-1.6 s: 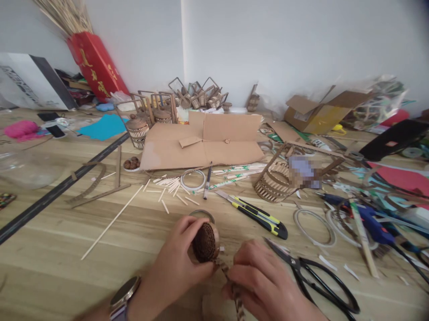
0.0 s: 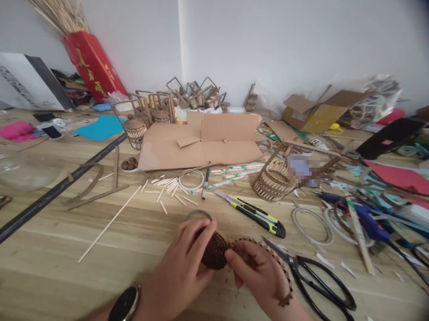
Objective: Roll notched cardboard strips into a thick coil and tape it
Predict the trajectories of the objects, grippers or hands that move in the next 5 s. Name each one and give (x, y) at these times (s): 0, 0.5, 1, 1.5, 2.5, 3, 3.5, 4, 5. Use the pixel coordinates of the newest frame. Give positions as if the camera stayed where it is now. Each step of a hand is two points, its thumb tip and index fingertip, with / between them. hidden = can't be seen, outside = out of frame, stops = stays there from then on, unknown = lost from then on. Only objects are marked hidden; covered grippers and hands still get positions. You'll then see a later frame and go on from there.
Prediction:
coil of notched cardboard strip: (214, 251) (211, 246) (213, 249) (215, 251) (214, 250) (216, 251) (217, 255) (223, 256) (206, 250)
left hand: (198, 258)/(218, 223) (200, 252)/(211, 221) (195, 255)/(215, 222) (191, 260)/(222, 230) (196, 260)/(217, 227) (194, 258)/(223, 231) (195, 264)/(233, 249) (194, 259)/(229, 237) (223, 270)/(219, 228)
right hand: (223, 248)/(223, 262) (219, 251)/(221, 273) (217, 255)/(220, 272) (219, 250)/(219, 265) (216, 256)/(223, 275) (213, 266)/(213, 274) (207, 272)/(216, 283) (210, 270)/(213, 272) (226, 244)/(214, 234)

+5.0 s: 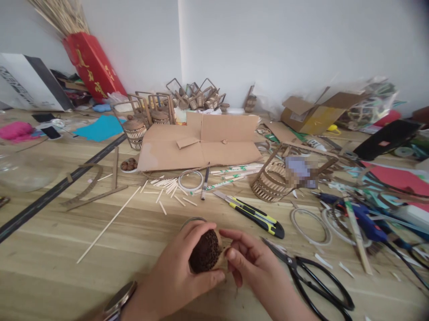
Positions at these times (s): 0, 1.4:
left hand: (222, 271)/(218, 229) (205, 271)/(202, 216)
right hand: (226, 245)/(214, 235) (221, 282)/(224, 280)

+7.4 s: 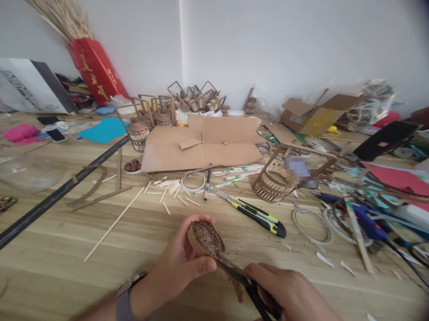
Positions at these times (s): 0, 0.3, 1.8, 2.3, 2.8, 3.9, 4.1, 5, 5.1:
coil of notched cardboard strip: (206, 241) (206, 241) (207, 242) (207, 242) (207, 243) (214, 254) (207, 243) (218, 256) (218, 255)
black scissors: hidden hidden hidden hidden (269, 278) (302, 263) stops
left hand: (214, 265)/(209, 221) (214, 264)/(209, 221) (216, 268)/(210, 223) (217, 269)/(209, 222) (217, 264)/(208, 221) (222, 291)/(216, 230) (218, 270)/(205, 220) (216, 248)/(217, 231) (217, 248)/(216, 228)

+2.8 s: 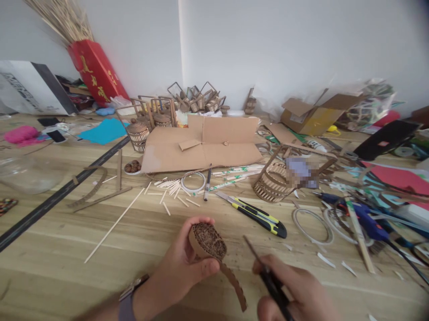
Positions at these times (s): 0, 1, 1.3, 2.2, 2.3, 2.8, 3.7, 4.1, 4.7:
coil of notched cardboard strip: (208, 243) (214, 255) (208, 244) (219, 257) (218, 256) (217, 259) (206, 236) (215, 252) (214, 261)
black scissors: (269, 279) (300, 262) stops
left hand: (217, 265)/(208, 222) (223, 292)/(217, 230) (219, 271)/(206, 221) (217, 248)/(218, 232) (218, 248)/(217, 229) (219, 255)/(220, 232) (209, 229)/(205, 213) (215, 245)/(216, 225) (234, 306)/(218, 235)
right hand: (254, 285)/(257, 275) (244, 240)/(238, 253) (260, 229)/(250, 228) (223, 254)/(227, 267) (224, 258)/(229, 268) (218, 258)/(230, 267) (235, 256)/(241, 261) (236, 252)/(240, 257) (225, 258)/(230, 263)

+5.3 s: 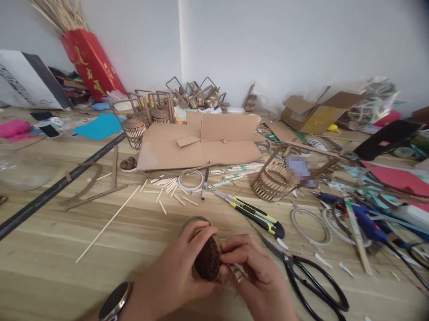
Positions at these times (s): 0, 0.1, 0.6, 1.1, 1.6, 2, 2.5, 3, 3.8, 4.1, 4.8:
coil of notched cardboard strip: (208, 259) (209, 258) (204, 254) (197, 244) (205, 283) (208, 280) (204, 259) (208, 269) (211, 274) (212, 280) (212, 289)
thin roll of tape: (194, 228) (194, 228) (203, 228) (211, 228) (219, 228) (216, 227) (203, 213) (210, 219) (212, 223) (212, 224) (216, 230)
left hand: (215, 283)/(219, 235) (213, 280)/(221, 235) (215, 272)/(216, 233) (209, 268)/(205, 218) outside/(224, 260) outside/(223, 251) (209, 284)/(210, 234) (216, 307)/(218, 243) (218, 308)/(221, 244) outside/(227, 250) outside/(227, 261)
right hand: (222, 261)/(221, 266) (222, 263)/(221, 267) (231, 246)/(227, 256) (204, 257)/(195, 250) (237, 235)/(228, 235) (236, 233)/(232, 229) (246, 230)/(243, 223) (246, 223)/(237, 222) (234, 237)/(226, 233) (235, 237)/(229, 241) (239, 240)/(234, 246)

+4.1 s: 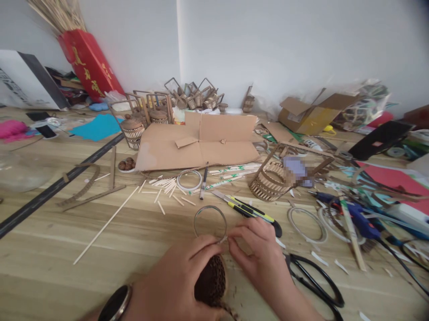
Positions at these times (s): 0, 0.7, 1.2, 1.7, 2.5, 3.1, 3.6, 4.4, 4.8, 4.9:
coil of notched cardboard strip: (211, 279) (210, 288) (212, 291) (212, 293) (207, 280) (206, 255) (212, 258) stops
thin roll of tape: (210, 224) (214, 229) (216, 229) (216, 231) (214, 225) (219, 220) stops
small piece of white tape: hidden hidden hidden hidden (230, 218) (242, 220) (241, 222) (235, 234) (233, 254) (232, 257)
left hand: outside/(225, 249) outside/(225, 260) outside/(226, 266) outside/(226, 271) outside/(223, 254) (222, 282)/(217, 231) (224, 286)/(220, 232) (227, 287)/(224, 239) (229, 292)/(224, 238) (229, 294)/(225, 239)
right hand: (234, 236)/(227, 241) (237, 239)/(232, 245) (236, 240)/(236, 249) (234, 243)/(239, 253) (239, 241)/(226, 223) (252, 289)/(245, 219) (232, 255)/(246, 220) (230, 262)/(238, 233) (247, 260)/(235, 252) (243, 263)/(233, 255)

